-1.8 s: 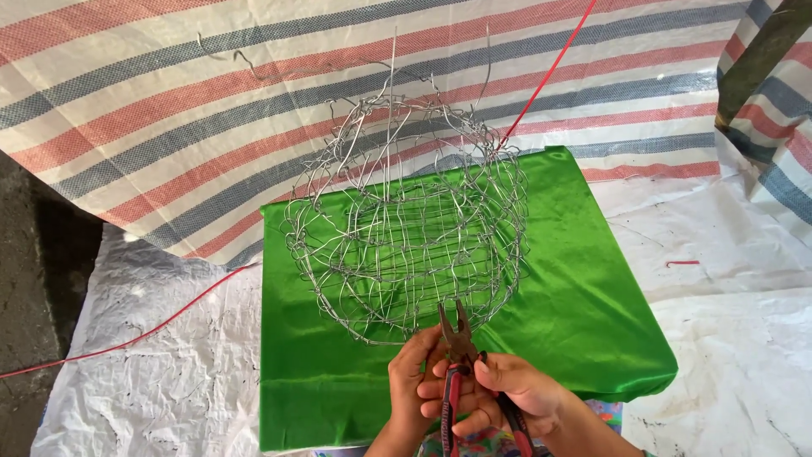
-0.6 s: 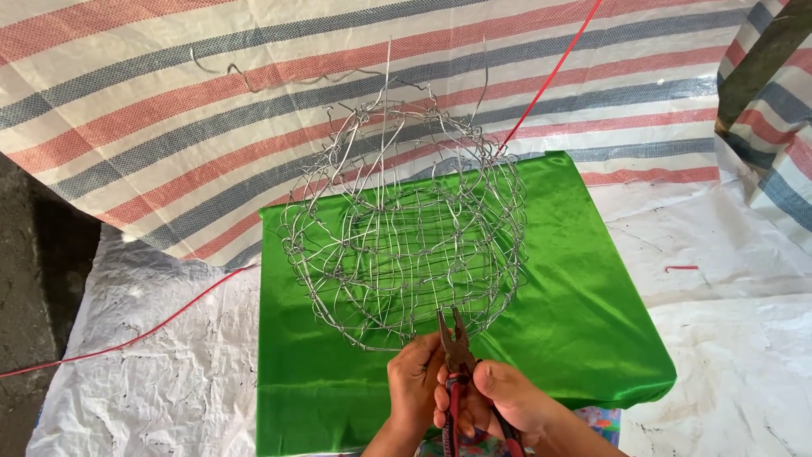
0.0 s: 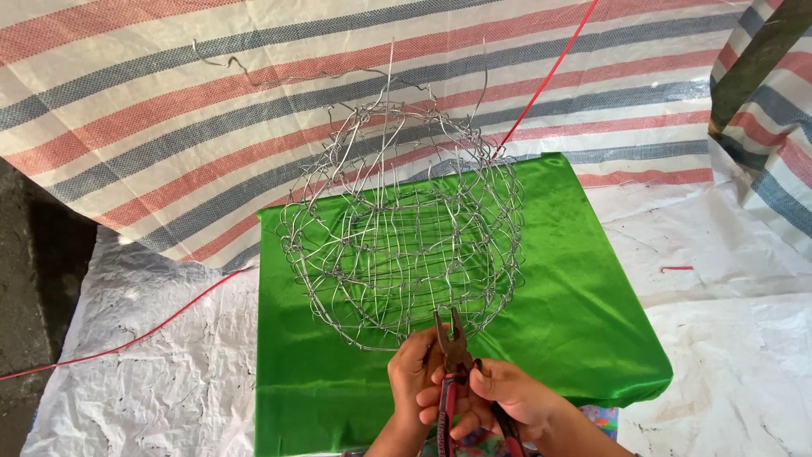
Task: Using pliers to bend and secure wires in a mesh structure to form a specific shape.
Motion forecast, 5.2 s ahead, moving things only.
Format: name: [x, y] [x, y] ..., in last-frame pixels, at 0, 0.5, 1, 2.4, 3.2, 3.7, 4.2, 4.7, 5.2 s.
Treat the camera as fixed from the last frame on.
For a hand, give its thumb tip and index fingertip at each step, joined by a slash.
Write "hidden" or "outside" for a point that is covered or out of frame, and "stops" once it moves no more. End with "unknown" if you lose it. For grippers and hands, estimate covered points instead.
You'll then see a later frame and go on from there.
right hand: [475, 374]/[440, 381] [470, 370]/[445, 379] [480, 370]/[445, 381] [478, 370]/[447, 385] [479, 368]/[448, 381] [475, 368]/[440, 381] [465, 370]/[439, 384] [465, 379]/[441, 389] [457, 387]/[444, 389]

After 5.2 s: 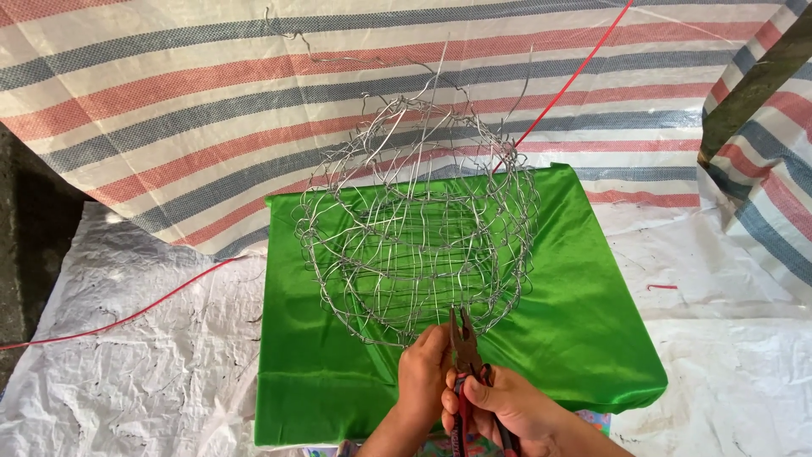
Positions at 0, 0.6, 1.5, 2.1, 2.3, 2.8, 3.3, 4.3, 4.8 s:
red and black pliers: [468, 368] [467, 367] [466, 362] [537, 361] [532, 364] [527, 360] [526, 355] [515, 362] [516, 363]
wire mesh basket: [417, 228] [414, 227] [416, 223] [413, 220] [413, 220] [418, 220] [416, 221] [424, 210] [424, 209]
left hand: [451, 350]/[456, 331] [447, 350]/[453, 330] [449, 349]/[453, 328] [457, 324]/[433, 288] [450, 323]/[427, 281] [462, 314]/[428, 278] [447, 312]/[434, 276] [409, 343]/[418, 310] [405, 343]/[415, 313]
right hand: [469, 384]/[452, 386] [471, 388]/[453, 389] [469, 376]/[452, 381] [546, 368]/[514, 359] [539, 369]/[509, 361] [533, 360]/[505, 359] [531, 357]/[505, 354] [520, 366]/[494, 362] [520, 366]/[494, 362]

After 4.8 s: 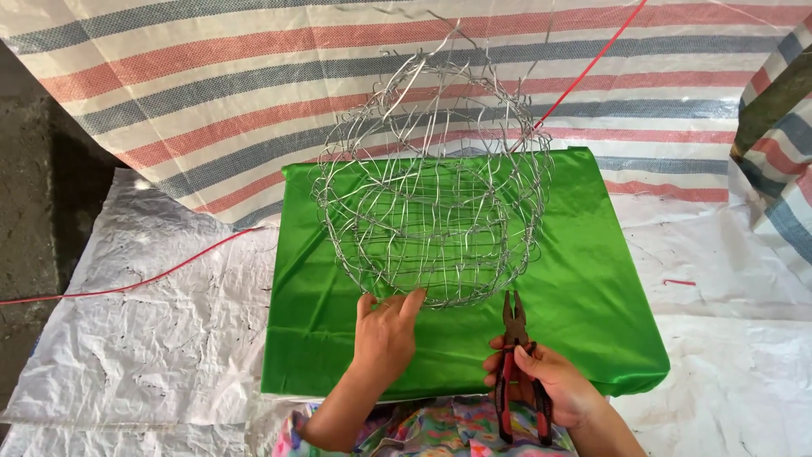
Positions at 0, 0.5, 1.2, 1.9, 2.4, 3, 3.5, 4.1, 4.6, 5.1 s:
red and black pliers: [516, 347] [511, 352] [444, 348] [452, 341] [453, 341] [462, 353] [456, 363] [463, 328] [469, 345] [617, 319]
wire mesh basket: [433, 188] [435, 162] [448, 153] [453, 149] [452, 149] [448, 161] [444, 165] [447, 187] [448, 201] [446, 215]
left hand: [407, 318]/[418, 289] [428, 274]/[428, 262] [434, 270]/[445, 256] [442, 266]/[451, 255] [437, 267]/[448, 257] [428, 279]/[450, 265] [429, 285]/[438, 275] [430, 312]/[438, 298] [429, 320]/[438, 308] [338, 317]/[307, 289]
right hand: [520, 349]/[495, 344] [514, 359]/[491, 355] [443, 356]/[419, 349] [454, 344]/[432, 349] [451, 344]/[434, 352] [475, 345]/[452, 361] [465, 367]/[434, 372] [470, 334]/[438, 335] [475, 348]/[446, 359] [618, 336]/[584, 310]

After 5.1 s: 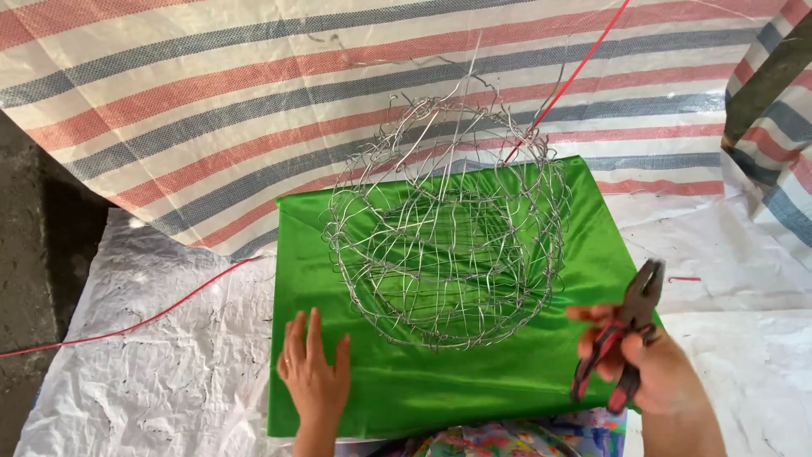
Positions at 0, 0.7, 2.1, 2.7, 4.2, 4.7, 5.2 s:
red and black pliers: [631, 322] [571, 256] [457, 337] [449, 333] stops
wire mesh basket: [448, 228] [428, 222] [448, 219] stops
left hand: [348, 338]/[315, 312] [340, 364]/[304, 337] [420, 315]/[413, 295] [417, 316]/[411, 300] [413, 314]/[411, 303] stops
right hand: [633, 341]/[596, 314] [552, 274]/[540, 250] [461, 348]/[425, 341] [459, 328]/[423, 337] [451, 329]/[416, 334] [450, 332]/[412, 333] [461, 321]/[424, 335]

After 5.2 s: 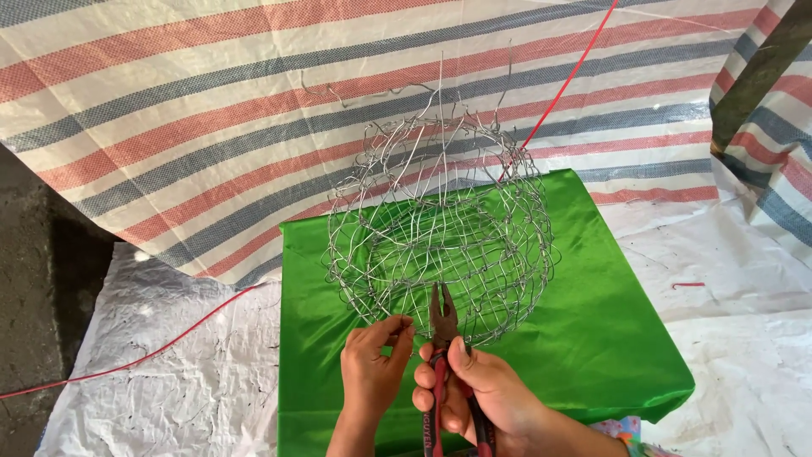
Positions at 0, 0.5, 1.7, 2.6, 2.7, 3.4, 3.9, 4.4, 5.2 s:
red and black pliers: [445, 349] [447, 350] [459, 383] [427, 393] [430, 392] [448, 425] [470, 425] [471, 426] [484, 417]
left hand: [409, 333]/[408, 321] [408, 333]/[406, 321] [416, 332]/[410, 313] [372, 356]/[369, 348] [374, 354]/[367, 344] [389, 329]/[384, 320] [379, 266]/[366, 246] [373, 251]/[367, 251] [385, 257]/[380, 253]
right hand: [458, 338]/[423, 354] [461, 334]/[427, 357] [471, 381]/[442, 399] [431, 397]/[410, 410] [436, 394]/[417, 410] [447, 451]/[427, 452] [467, 451]/[445, 436] [468, 450]/[445, 437] [481, 437]/[458, 425]

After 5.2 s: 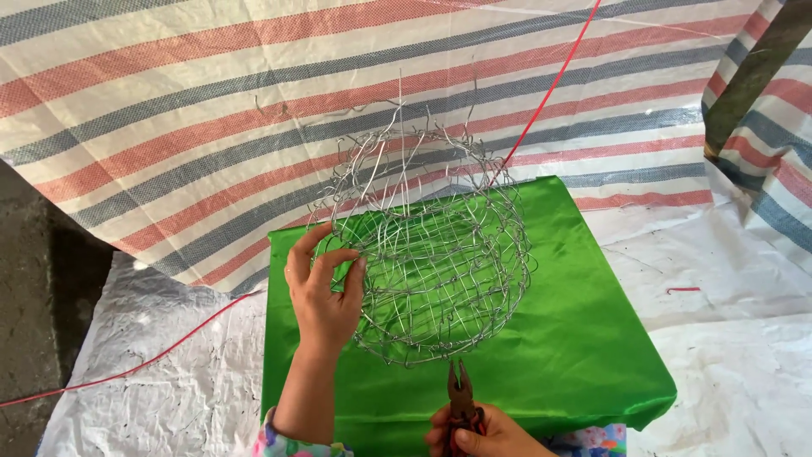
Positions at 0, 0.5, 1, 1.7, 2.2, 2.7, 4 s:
red and black pliers: [463, 418] [484, 353] [476, 322] [475, 317] [479, 320] [481, 343] [447, 328]
wire mesh basket: [425, 248] [420, 250] [413, 244] stops
left hand: [361, 261]/[354, 258] [356, 279]/[356, 267] [426, 294]/[426, 284] [406, 306]/[422, 290] [406, 313]/[422, 295] [408, 314]/[424, 298] [408, 294]/[392, 280]
right hand: [459, 438]/[438, 426] [491, 371]/[453, 353] [490, 333]/[456, 337] [500, 343]/[452, 325] [492, 323]/[470, 339] [502, 350]/[472, 361] [452, 333]/[422, 334]

